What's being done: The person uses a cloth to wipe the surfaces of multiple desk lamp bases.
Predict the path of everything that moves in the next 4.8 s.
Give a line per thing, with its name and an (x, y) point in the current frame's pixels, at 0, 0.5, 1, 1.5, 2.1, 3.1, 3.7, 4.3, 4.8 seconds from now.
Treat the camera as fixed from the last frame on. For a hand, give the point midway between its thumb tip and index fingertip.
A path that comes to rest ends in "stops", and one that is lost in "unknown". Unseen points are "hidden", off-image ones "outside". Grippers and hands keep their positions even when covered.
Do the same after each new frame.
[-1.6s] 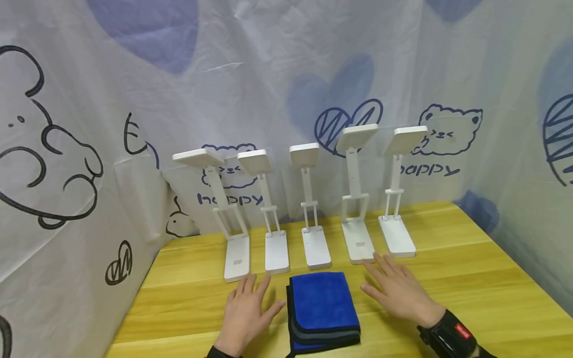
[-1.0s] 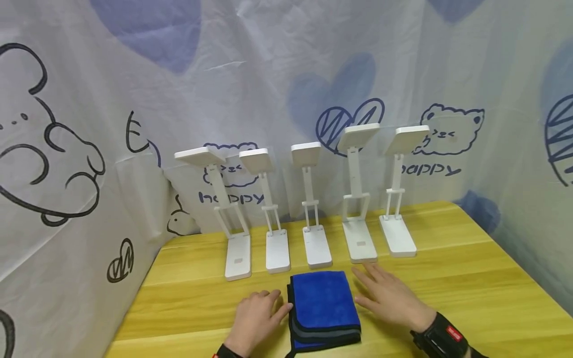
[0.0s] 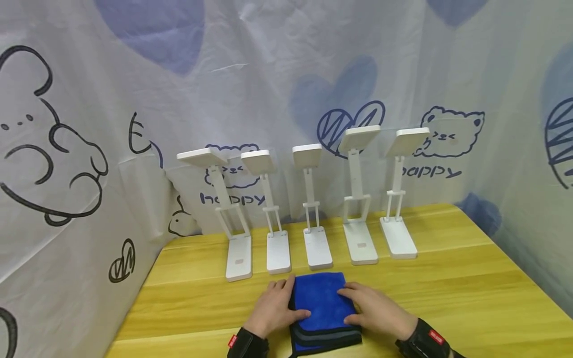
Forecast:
blue cloth with dark edging: (323, 310) (324, 311) (323, 312) (327, 310) (300, 309) (263, 309) (239, 308) (217, 305) (201, 303)
left hand: (300, 286) (306, 294) (305, 294) (319, 313) (288, 294) (256, 304) (233, 305) (208, 306) (196, 306)
right hand: (335, 299) (333, 303) (329, 300) (328, 302) (310, 297) (268, 291) (247, 284) (243, 280) (234, 280)

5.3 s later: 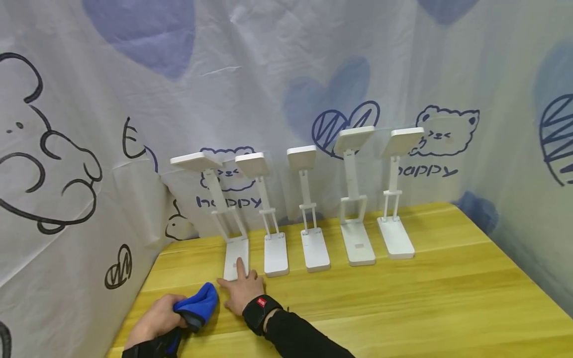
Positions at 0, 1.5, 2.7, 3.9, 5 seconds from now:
blue cloth with dark edging: (197, 307) (199, 305) (209, 296) (219, 290) (221, 294)
white folding desk lamp with wide head: (219, 205) (219, 207) (223, 222) (225, 224) (227, 231)
left hand: (192, 311) (195, 308) (207, 296) (215, 292) (219, 295)
right hand: (222, 285) (228, 285) (241, 308) (238, 240) (238, 233)

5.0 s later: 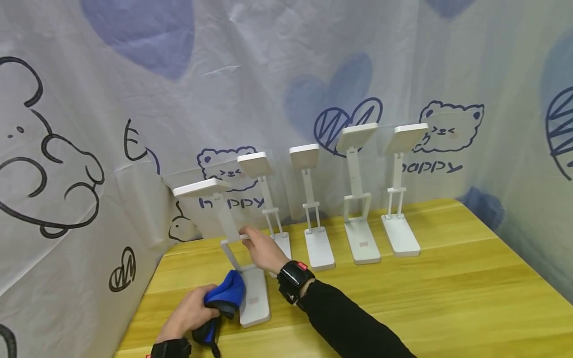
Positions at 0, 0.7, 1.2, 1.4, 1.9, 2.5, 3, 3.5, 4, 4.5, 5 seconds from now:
blue cloth with dark edging: (226, 295) (223, 295) (224, 296) (224, 296) (225, 296) (227, 295) (244, 293) (274, 295) (303, 288) (326, 285) (327, 285)
white folding desk lamp with wide head: (230, 232) (242, 242) (259, 243) (266, 243) (290, 235) (311, 228) (317, 226) stops
left hand: (224, 296) (219, 294) (220, 295) (220, 295) (221, 294) (226, 294) (241, 289) (265, 283) (292, 274) (312, 273) (315, 275)
right hand: (242, 234) (252, 245) (269, 246) (274, 246) (295, 241) (317, 234) (322, 234) (324, 244) stops

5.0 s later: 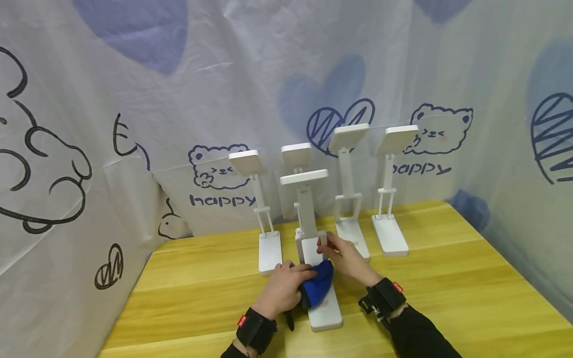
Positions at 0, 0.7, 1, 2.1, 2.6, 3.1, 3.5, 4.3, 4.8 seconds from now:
blue cloth with dark edging: (317, 284) (312, 304) (307, 296) (324, 301) (305, 309) (308, 290) (315, 282) (327, 301) (314, 314)
left hand: (305, 274) (301, 290) (296, 281) (311, 288) (297, 294) (296, 275) (300, 270) (316, 289) (304, 299)

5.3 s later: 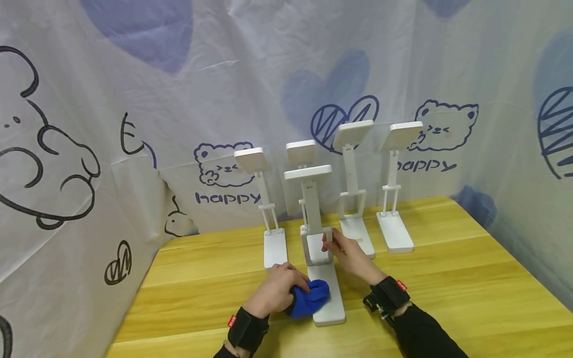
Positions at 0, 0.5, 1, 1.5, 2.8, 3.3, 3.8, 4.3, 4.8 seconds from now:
blue cloth with dark edging: (308, 299) (320, 280) (329, 287) (327, 307) (315, 278) (323, 281) (329, 298) (319, 310) (302, 302)
left hand: (298, 286) (307, 271) (315, 276) (314, 293) (302, 269) (310, 272) (317, 284) (308, 295) (293, 289)

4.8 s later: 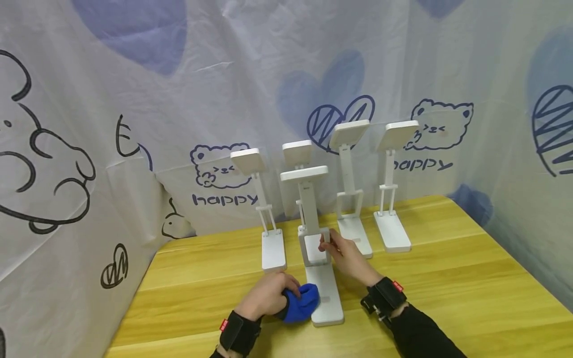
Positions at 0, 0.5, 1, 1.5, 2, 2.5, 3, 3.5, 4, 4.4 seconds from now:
blue cloth with dark edging: (300, 303) (299, 297) (298, 296) (307, 283) (316, 279) (326, 282) (333, 305) (318, 315) (289, 314) (262, 309)
left hand: (291, 290) (289, 283) (289, 283) (295, 271) (303, 270) (316, 275) (320, 292) (306, 303) (277, 302) (252, 297)
right hand: (319, 240) (319, 240) (320, 242) (320, 242) (320, 242) (320, 242) (320, 243) (320, 243) (319, 243) (326, 258)

